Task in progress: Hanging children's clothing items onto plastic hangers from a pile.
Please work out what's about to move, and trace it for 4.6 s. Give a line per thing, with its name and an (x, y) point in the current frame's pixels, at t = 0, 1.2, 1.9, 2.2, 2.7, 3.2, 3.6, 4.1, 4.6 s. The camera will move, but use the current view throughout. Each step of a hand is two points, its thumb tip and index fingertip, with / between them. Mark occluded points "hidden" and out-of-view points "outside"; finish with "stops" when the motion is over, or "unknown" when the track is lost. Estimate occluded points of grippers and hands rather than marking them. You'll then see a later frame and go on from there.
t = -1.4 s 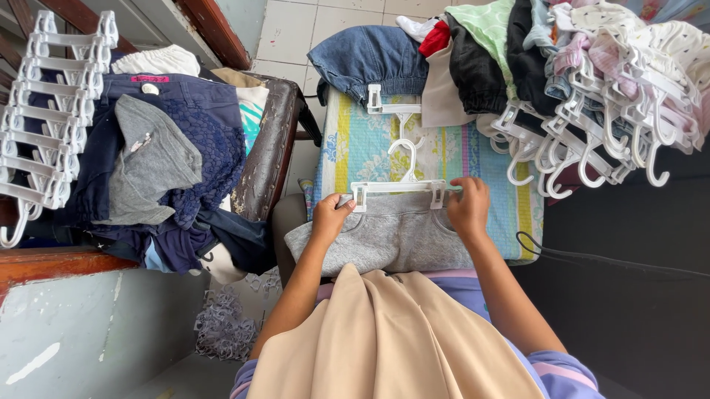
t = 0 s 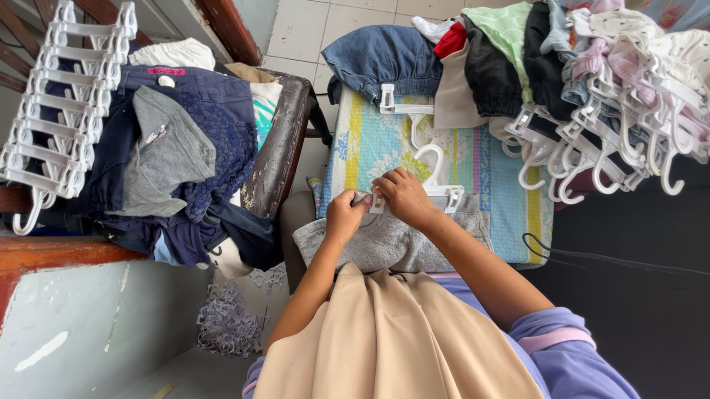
light grey shorts: (394, 242) (428, 200) (386, 215) (383, 204) outside outside (637, 52) hidden hidden
white plastic clip hanger: (422, 190) (441, 133) (423, 172) (434, 158) outside outside (677, 113) hidden hidden
stack of white plastic hangers: (69, 105) (69, 105) (69, 105) (69, 105) (69, 105) (69, 105) (69, 105) (69, 105) (49, 96)
left hand: (368, 197)/(365, 198) (343, 193)/(324, 185) (322, 202)/(311, 202) (301, 211)/(292, 205) (299, 210)/(283, 202) (294, 215)/(283, 206) (280, 222)/(272, 214) (219, 229)/(219, 220) (59, 179)/(69, 189)
right hand: (379, 191)/(376, 181) (470, 153)/(476, 142) (437, 198)/(443, 181) (440, 182)/(447, 171) (621, 34)/(620, 33) (692, 51)/(688, 78) (643, 90)/(655, 91) (361, 128)/(360, 114) (339, 193)/(337, 173)

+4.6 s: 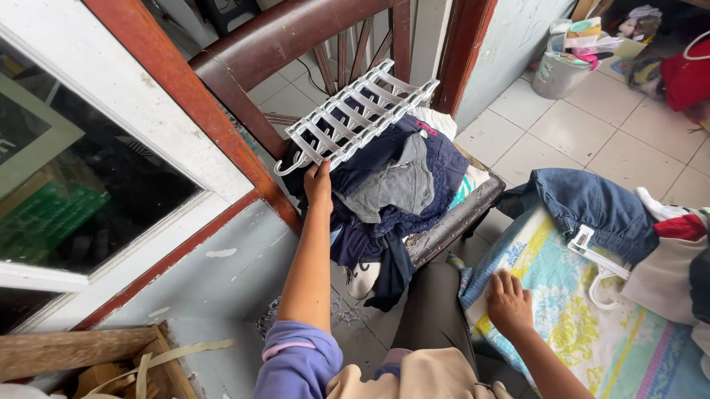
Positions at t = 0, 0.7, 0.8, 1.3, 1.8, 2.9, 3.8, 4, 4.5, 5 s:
stack of white plastic hangers: (361, 113) (344, 109) (346, 107) (471, 152) (669, 241) (592, 312) (578, 317) stops
left hand: (325, 160)/(315, 167) (337, 127)/(323, 140) (339, 119)/(325, 136) (453, 151)/(428, 157) (619, 242)/(602, 230) (502, 322)/(499, 326) (489, 327)/(488, 335) (496, 326)/(492, 332) (502, 337)/(497, 332) (496, 331)/(492, 332)
right hand: (488, 290)/(494, 272) (485, 287)/(491, 269) (486, 288)/(491, 269) (496, 254)/(549, 225) (626, 330)/(642, 337) (620, 370)/(598, 367) (591, 395)/outside (592, 393)/outside outside outside/(587, 394)

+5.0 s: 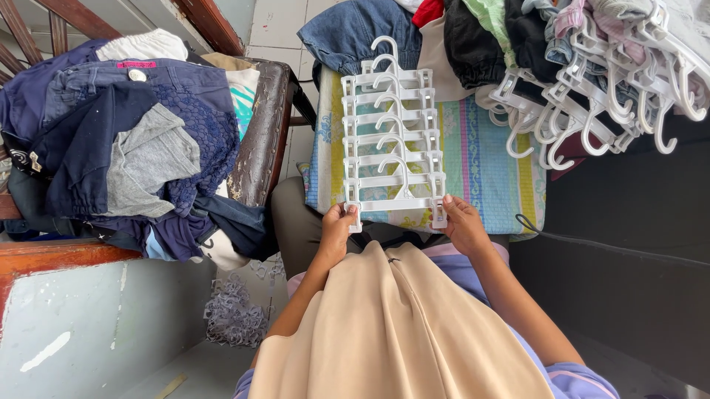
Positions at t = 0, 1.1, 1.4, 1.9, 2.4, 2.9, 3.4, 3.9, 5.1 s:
stack of white plastic hangers: (393, 144) (391, 144) (392, 146) (392, 147) (395, 149) (388, 148) (385, 90) (383, 122) (387, 120)
white plastic clip hanger: hidden hidden hidden hidden hidden hidden hidden (419, 176) (433, 171)
left hand: (353, 204)/(354, 206) (355, 204)/(356, 205) (357, 209)/(356, 207) (360, 208)/(360, 210) (363, 186)/(366, 195) (362, 180)/(367, 184) (354, 140)/(362, 141) (375, 176)/(374, 180) (387, 179)/(388, 186)
right hand: (448, 197)/(437, 199) (445, 197)/(439, 201) (446, 198)/(440, 202) (444, 197)/(441, 202) (449, 198)/(445, 201) (450, 194)/(448, 203) (457, 150)/(448, 156) (434, 171)/(437, 170) (395, 191)/(402, 196)

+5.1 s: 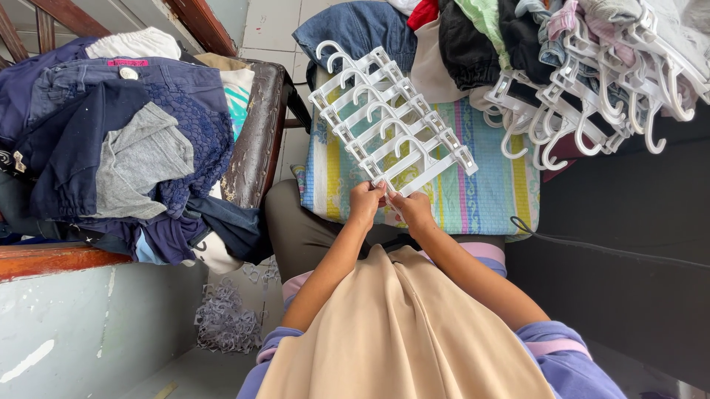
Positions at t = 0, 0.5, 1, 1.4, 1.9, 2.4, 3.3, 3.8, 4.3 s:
stack of white plastic hangers: (383, 122) (359, 103) (364, 107) (364, 122) (351, 133) (311, 147) outside outside outside
white plastic clip hanger: (428, 173) (421, 186) (422, 180) (459, 177) (448, 164) (426, 160) (393, 166) stops
left hand: (382, 180)/(384, 187) (354, 170)/(354, 175) (360, 173)/(362, 179) (364, 184)/(352, 181) (364, 201)/(355, 186) (329, 204)/(326, 185) outside (24, 227)/(22, 223) (51, 254)/(39, 249)
right hand: (391, 192)/(397, 198) (389, 213)/(398, 221) (392, 208)/(398, 213) (418, 197)/(429, 203) (425, 196)/(442, 193) (411, 192)/(425, 190) (213, 179)/(209, 161) (133, 201)/(80, 194) (130, 212)/(84, 190)

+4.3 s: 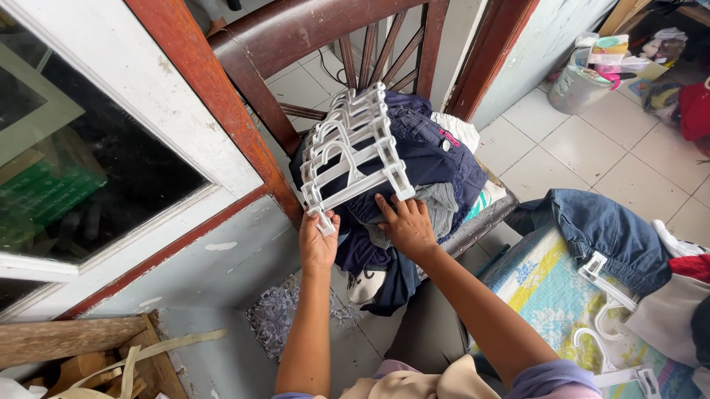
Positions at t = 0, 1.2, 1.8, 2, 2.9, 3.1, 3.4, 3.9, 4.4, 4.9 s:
stack of white plastic hangers: (351, 150) (355, 145) (354, 127) (367, 139) (374, 151) (369, 154) stops
navy blue shorts: (383, 183) (381, 189) (412, 160) (458, 150) (582, 237) (559, 252) (584, 269) (666, 296) (546, 315) (547, 343)
small grey garment: (435, 207) (434, 211) (405, 207) (424, 195) (537, 285) (526, 302) (528, 313) (466, 109) (441, 148) (441, 148)
left hand: (320, 211)/(316, 202) (322, 189)/(322, 183) (329, 185)/(330, 181) (341, 190)/(341, 187) (383, 218)/(359, 208) (512, 310)/(493, 275) (483, 304)/(486, 287) (451, 122)/(455, 99) (443, 227)/(445, 201) (509, 359)/(517, 342)
right hand: (378, 225)/(376, 194) (382, 224)/(382, 212) (461, 162)/(461, 167) (508, 157)/(497, 155) (636, 243)/(629, 232) (619, 260)/(617, 248) outside/(706, 301) outside (521, 393)/(529, 387) outside

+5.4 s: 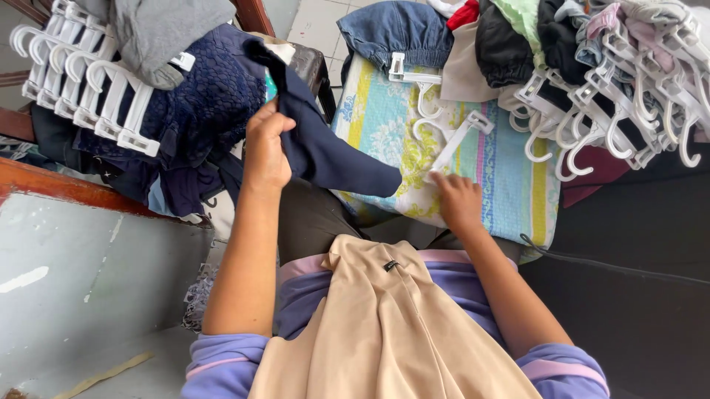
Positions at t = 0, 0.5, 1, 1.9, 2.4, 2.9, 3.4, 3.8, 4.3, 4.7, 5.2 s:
white plastic clip hanger: (453, 144) (501, 104) (501, 104) (501, 104) (501, 104) (501, 104) (483, 128) (482, 108) (462, 100) (418, 137) (418, 118)
navy blue shorts: (322, 144) (379, 192) (384, 203) (410, 161) (410, 166) (400, 203) stops
left hand: (297, 119)/(300, 96) (380, 183)/(393, 165) (394, 182)/(413, 171) (347, 177)/(330, 162) (332, 184)/(327, 184) (325, 230)/(312, 222) (321, 230)/(310, 220) (322, 232)/(313, 222) (339, 211)/(317, 198) (367, 165)/(367, 164) (379, 132)/(372, 128)
right hand: (445, 192)/(435, 175) (431, 162)/(440, 119) (424, 149)/(408, 141) (464, 175)/(491, 167) (480, 191)/(493, 187) (473, 236)/(475, 229) (474, 143)/(484, 150) (469, 135)/(479, 134) (448, 112)/(459, 106) (409, 153)/(413, 147) (419, 153)/(424, 150)

